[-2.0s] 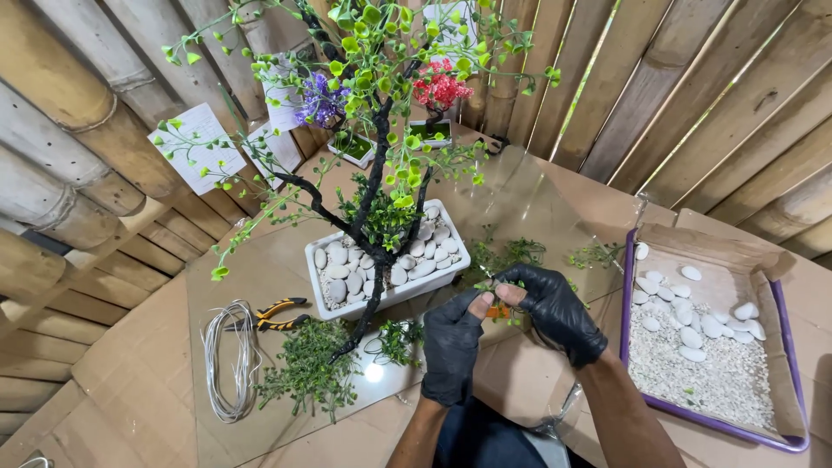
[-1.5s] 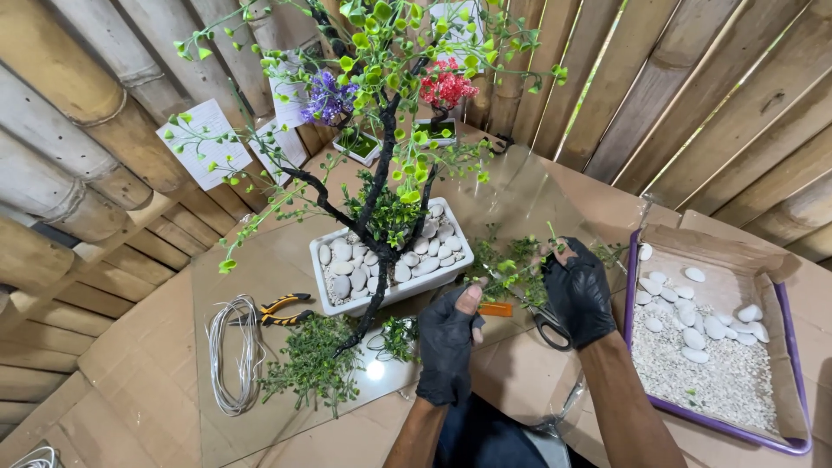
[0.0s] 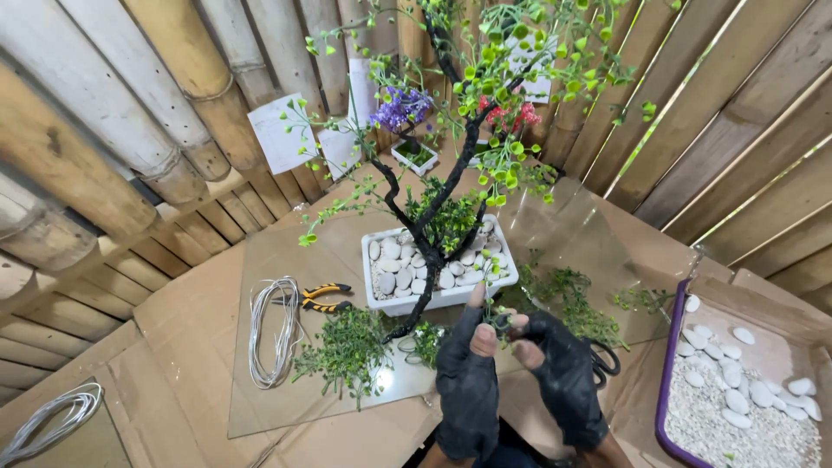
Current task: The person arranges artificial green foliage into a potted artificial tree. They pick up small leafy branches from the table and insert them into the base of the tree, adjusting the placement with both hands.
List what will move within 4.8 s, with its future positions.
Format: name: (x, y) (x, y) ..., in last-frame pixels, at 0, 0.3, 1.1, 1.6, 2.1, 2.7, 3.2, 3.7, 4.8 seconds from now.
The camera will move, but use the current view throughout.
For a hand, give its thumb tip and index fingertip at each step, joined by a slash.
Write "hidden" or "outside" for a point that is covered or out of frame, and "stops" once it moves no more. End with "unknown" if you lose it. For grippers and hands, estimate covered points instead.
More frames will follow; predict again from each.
light green round-leaf sprig: (494, 289) (499, 285) (524, 296) (539, 287) (456, 321) (450, 313) (420, 322) (401, 279) (449, 198)
left hand: (485, 330)/(478, 294) (500, 340)/(476, 296) (488, 333)/(451, 291) (512, 356)/(500, 325) (499, 345)/(476, 368) (509, 342)/(496, 326) (486, 338)/(445, 385) (466, 299)/(468, 302) (433, 182)/(434, 180)
right hand: (517, 341)/(513, 333) (506, 357)/(505, 332) (490, 357)/(495, 333) (524, 340)/(524, 341) (509, 349)/(508, 342) (527, 330)/(534, 322) (509, 330)/(511, 321) (474, 296)/(476, 287) (468, 220)/(473, 205)

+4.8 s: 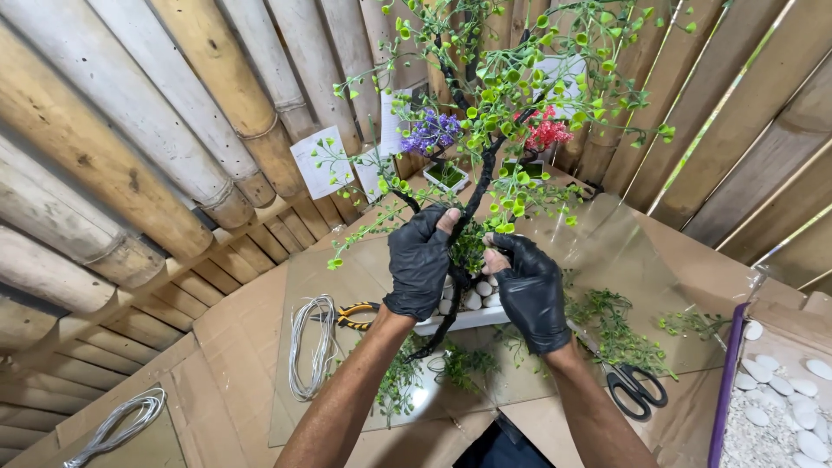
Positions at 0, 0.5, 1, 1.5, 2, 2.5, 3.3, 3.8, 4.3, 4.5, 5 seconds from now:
light green round-leaf sprig: (465, 226) (467, 223) (467, 223) (467, 222) (467, 223) (468, 223) (471, 221) (454, 203) (447, 219) (447, 221) (460, 206)
left hand: (450, 210)/(452, 208) (455, 214)/(455, 212) (454, 213)/(455, 209) (456, 212)/(454, 209) (456, 209)/(455, 207) (456, 214)/(457, 211) (468, 206)/(460, 197) (468, 211)/(462, 203) (467, 207)/(453, 209) (466, 206)/(449, 208) (461, 216)/(458, 208)
right hand: (483, 248)/(487, 233) (471, 233)/(475, 219) (465, 229)/(470, 213) (466, 230)/(471, 213) (467, 231)/(473, 216) (465, 232)/(470, 216) (474, 214)/(475, 215) (470, 215)/(471, 217) (467, 222)/(470, 222) (470, 229)/(471, 220) (470, 218)/(474, 211)

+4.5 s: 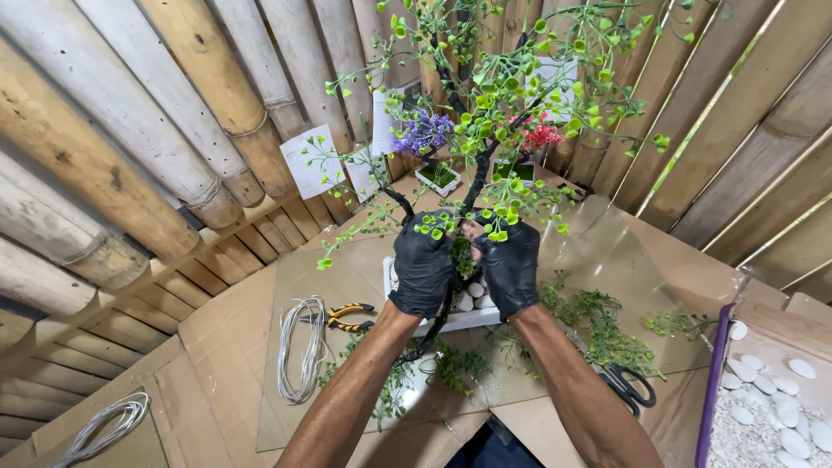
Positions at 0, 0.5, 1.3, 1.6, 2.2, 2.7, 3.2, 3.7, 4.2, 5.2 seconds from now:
light green round-leaf sprig: (439, 225) (453, 210) hidden hidden hidden hidden hidden hidden hidden hidden
left hand: (459, 210)/(442, 211) (453, 220)/(451, 212) (412, 286)/(410, 272) (375, 367)/(369, 350) (376, 419)/(376, 415) (377, 421)/(394, 434) (379, 422)/(391, 426) (382, 421)/(395, 429) (385, 420)/(395, 424) (392, 428)/(386, 422)
right hand: (462, 233)/(464, 224) (463, 222)/(467, 216) (537, 321)/(530, 307) (536, 376)/(526, 369) (542, 390)/(540, 386) (542, 391)/(540, 398) (542, 395)/(544, 396) (544, 395)/(549, 396) stops

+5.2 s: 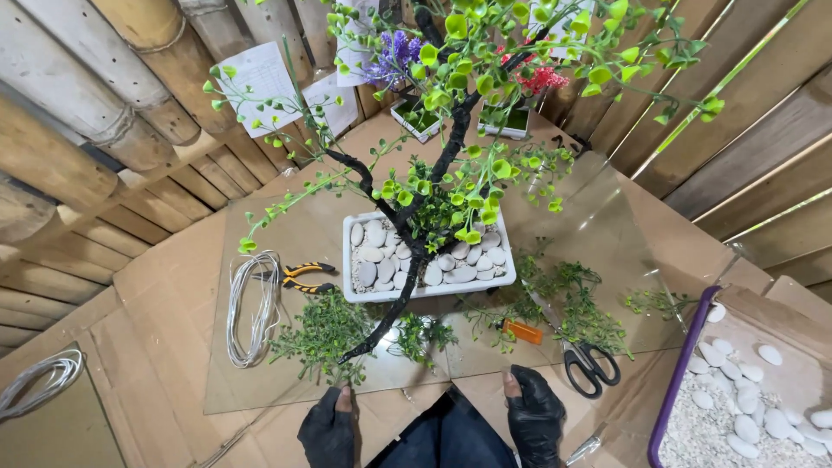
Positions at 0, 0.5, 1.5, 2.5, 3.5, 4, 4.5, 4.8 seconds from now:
small green round-leaf sprig: hidden (535, 272) (572, 288) (491, 366) (447, 408) (503, 363) (548, 370) (548, 371)
left hand: (346, 395)/(341, 388) (340, 396)/(350, 396) (341, 402)/(343, 392) (407, 450)/(415, 453) (444, 436)/(427, 448) (438, 422)/(424, 404) (406, 391)/(406, 388) (409, 388)/(409, 388)
right hand: (510, 376)/(511, 373) (506, 376)/(506, 376) (582, 280)/(599, 276) (529, 355)/(533, 329) (467, 427)/(467, 411) (499, 395)/(501, 388) (530, 376)/(536, 370) (528, 374)/(537, 372)

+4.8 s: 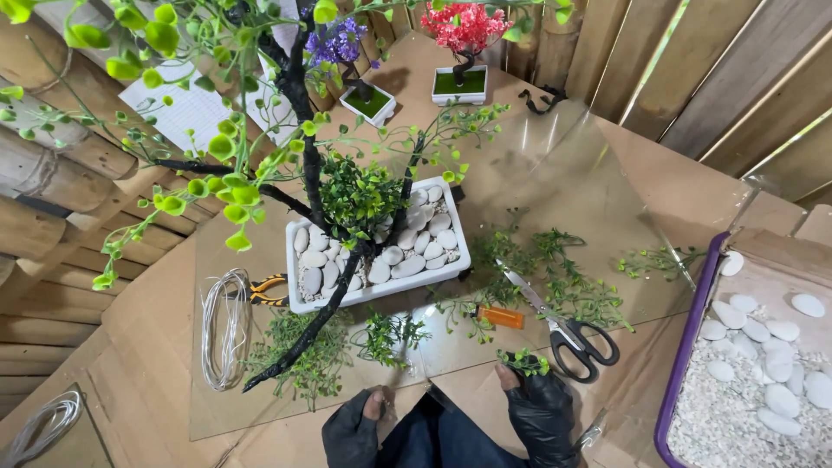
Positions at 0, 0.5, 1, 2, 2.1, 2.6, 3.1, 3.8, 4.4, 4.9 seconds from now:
small green round-leaf sprig: (525, 363) (531, 369) (532, 369) (549, 367) (532, 331) (447, 228) (432, 228) (429, 227) (430, 221) (422, 224)
left hand: (378, 396)/(382, 395) (378, 397)/(380, 395) (380, 395)/(380, 394) (372, 401)/(376, 392) (368, 401)/(374, 392) (370, 397)/(363, 379) (403, 284)/(393, 257) (404, 244)/(400, 243) (408, 244)/(405, 243) (404, 253)/(410, 250)
right hand: (500, 369)/(512, 365) (504, 372)/(509, 365) (503, 369)/(510, 364) (483, 348)/(480, 361) (486, 319)/(456, 312) (410, 241)/(404, 233) (378, 236)/(389, 230) (401, 231)/(403, 218) (408, 227)/(403, 211) (389, 232)/(387, 210)

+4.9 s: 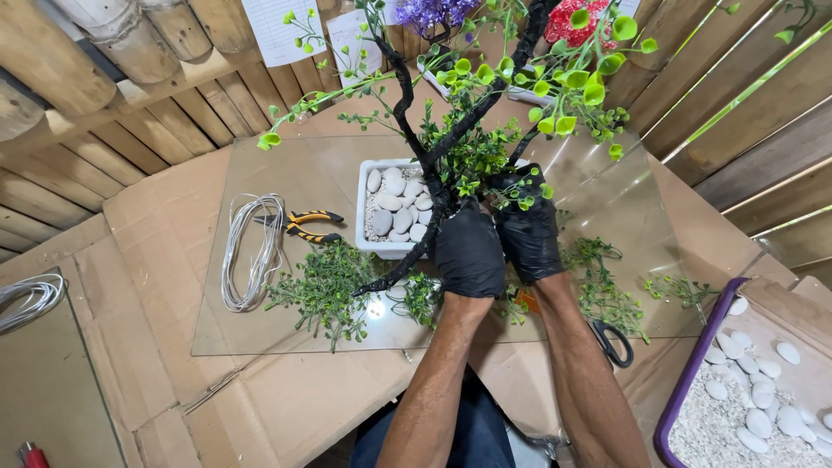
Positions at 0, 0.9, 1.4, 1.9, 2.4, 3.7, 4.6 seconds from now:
small green round-leaf sprig: (520, 192) (507, 222) stops
left hand: (487, 217)/(487, 216) (497, 226)/(479, 206) (491, 221)/(481, 216) (492, 265)/(483, 252) (405, 361)/(406, 345) (396, 367)/(397, 354) (410, 343)/(399, 317)
right hand: (485, 191)/(492, 170) (476, 218)/(487, 185) (478, 207)/(485, 183) (531, 251)/(544, 245) (513, 346)/(508, 343) (510, 343)/(506, 336) (515, 342)/(509, 336)

